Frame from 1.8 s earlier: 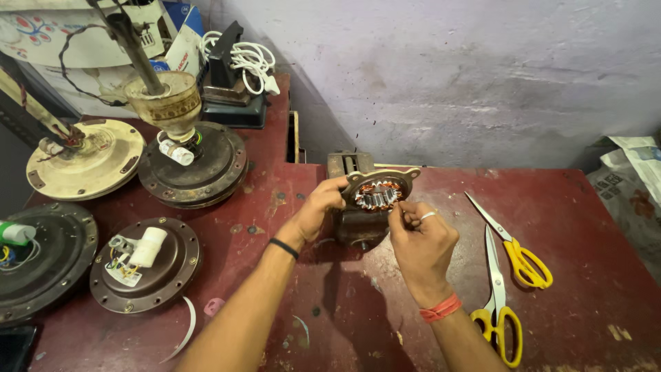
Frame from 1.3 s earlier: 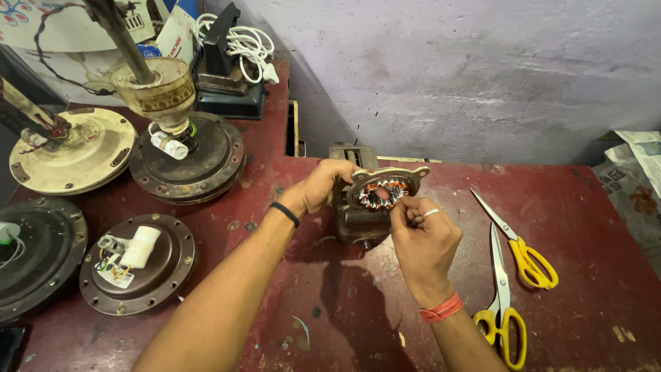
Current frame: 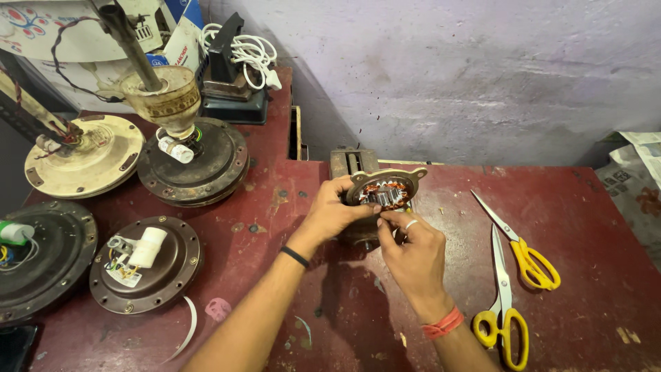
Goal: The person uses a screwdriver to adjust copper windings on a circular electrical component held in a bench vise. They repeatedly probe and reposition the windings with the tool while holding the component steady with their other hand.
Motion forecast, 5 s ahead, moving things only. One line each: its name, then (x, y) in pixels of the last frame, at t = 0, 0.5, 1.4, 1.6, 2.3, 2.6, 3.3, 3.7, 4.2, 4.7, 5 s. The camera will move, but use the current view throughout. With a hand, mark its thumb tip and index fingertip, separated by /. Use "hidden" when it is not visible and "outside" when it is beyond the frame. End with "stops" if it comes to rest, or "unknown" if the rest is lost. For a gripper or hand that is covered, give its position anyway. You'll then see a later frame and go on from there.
left hand: (379, 208)/(376, 197) (368, 212)/(374, 197) (363, 211)/(371, 199) (365, 216)/(369, 203) (379, 211)/(377, 193) (380, 210)/(376, 189) (379, 212)/(377, 186) (384, 214)/(377, 189) stops
right hand: (382, 221)/(384, 211) (389, 219)/(397, 212) (384, 217)/(386, 209) (384, 219)/(384, 210) (394, 220)/(395, 214) (393, 217)/(394, 214) (402, 225)/(402, 222) (398, 229)/(399, 226) (391, 209)/(413, 170) (389, 211)/(403, 170) (395, 214)/(410, 173)

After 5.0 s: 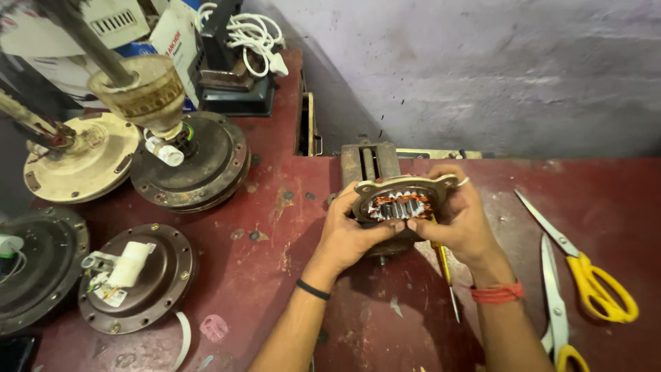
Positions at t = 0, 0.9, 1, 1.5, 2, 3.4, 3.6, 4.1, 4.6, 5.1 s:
round motor stator with copper windings: (401, 203) (389, 206) stops
yellow tester screwdriver: (443, 260) (443, 260) (443, 260) (427, 264) (437, 199) (407, 112) (404, 112) (398, 114) (401, 110) (406, 108)
left hand: (403, 227)/(393, 193) (388, 232)/(384, 200) (387, 230)/(383, 193) (391, 229)/(388, 191) (389, 229)/(390, 187) (394, 226)/(388, 202) stops
right hand: (412, 225)/(428, 177) (456, 183)/(458, 174) (446, 216)/(458, 219) (419, 255)/(427, 252) (443, 202)/(443, 189) (398, 145)/(392, 123) (393, 149)/(385, 123) (390, 149)/(384, 122) (391, 146)/(386, 119) (394, 146)/(384, 116)

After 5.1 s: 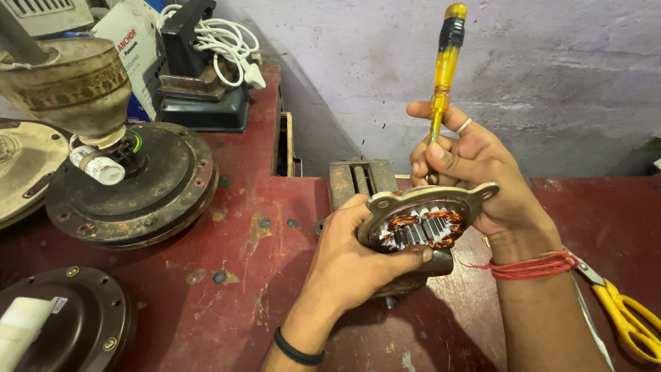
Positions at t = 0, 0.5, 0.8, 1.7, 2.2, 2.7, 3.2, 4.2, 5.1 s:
yellow tester screwdriver: (441, 97) (427, 97) (426, 94) (421, 96) (419, 95) (414, 96) (416, 96) (420, 96) (435, 95)
right hand: (429, 145)/(411, 108) (425, 147)/(398, 118) (424, 143)/(403, 116) (421, 147)/(396, 122) (421, 146)/(393, 118) (418, 148)/(388, 123) (419, 146)/(388, 120) (423, 147)/(394, 121) (431, 149)/(403, 121)

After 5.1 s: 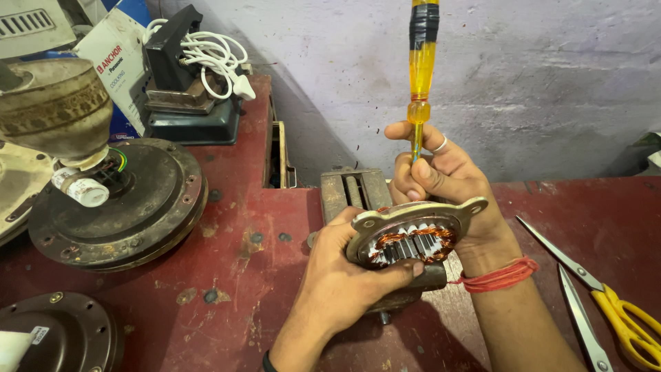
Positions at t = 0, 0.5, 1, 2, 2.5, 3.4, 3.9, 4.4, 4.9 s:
yellow tester screwdriver: (419, 106) (423, 105) (418, 108) (444, 95) (424, 103) (413, 106) (464, 81) (472, 243) (471, 319)
left hand: (419, 272)/(405, 237) (421, 273)/(408, 236) (421, 272)/(409, 239) (420, 270)/(403, 234) (422, 268)/(394, 228) (423, 268)/(407, 237) (424, 276)/(403, 243) (423, 279)/(411, 220) (423, 278)/(414, 226)
right hand: (418, 162)/(389, 133) (427, 163)/(397, 128) (424, 165)/(389, 132) (436, 153)/(411, 121) (426, 159)/(393, 130) (417, 166)/(382, 132) (447, 122)/(433, 99) (475, 254)/(482, 237) (441, 276)/(456, 303)

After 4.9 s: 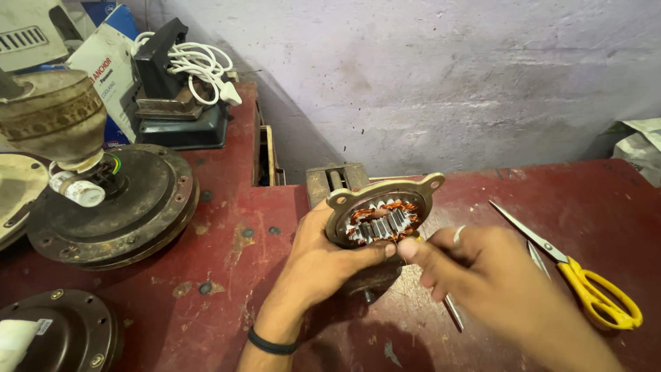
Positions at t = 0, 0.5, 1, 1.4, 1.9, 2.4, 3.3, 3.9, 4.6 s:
left hand: (391, 251)/(382, 207) (391, 249)/(380, 207) (389, 249)/(377, 205) (390, 249)/(377, 202) (388, 248)/(380, 209) (388, 252)/(379, 206) (381, 244)/(371, 201) (378, 251)/(379, 217) (393, 246)/(380, 215)
right hand: (410, 251)/(426, 276) (405, 264)/(426, 296) (411, 264)/(440, 293) (418, 273)/(434, 298) (431, 316)/(447, 322) (395, 237)/(403, 181) (390, 242)/(408, 188) (412, 264)/(432, 238) (429, 308)/(432, 308)

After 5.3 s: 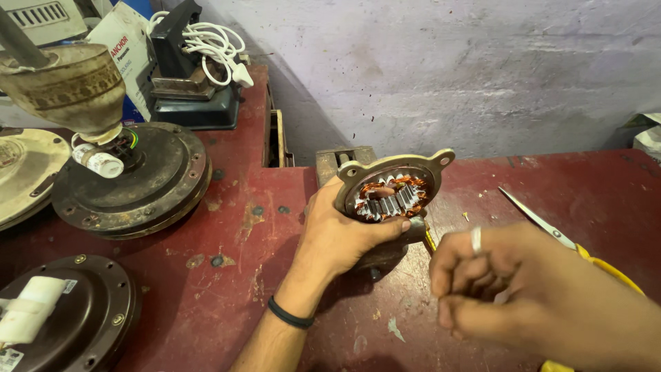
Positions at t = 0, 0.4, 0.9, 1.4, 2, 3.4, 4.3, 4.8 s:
left hand: (406, 227)/(387, 195) (400, 228)/(388, 193) (391, 230)/(391, 196) (388, 230)/(388, 196) (384, 225)/(379, 188) (372, 224)/(377, 190) (370, 222)/(372, 208) (377, 228)/(380, 186)
right hand: (446, 312)/(447, 304) (443, 221)/(435, 212) (450, 239)/(445, 223) (412, 243)/(416, 229) (399, 216)/(409, 200) (402, 221)/(409, 209) (388, 220)/(393, 206) (393, 220)/(398, 211)

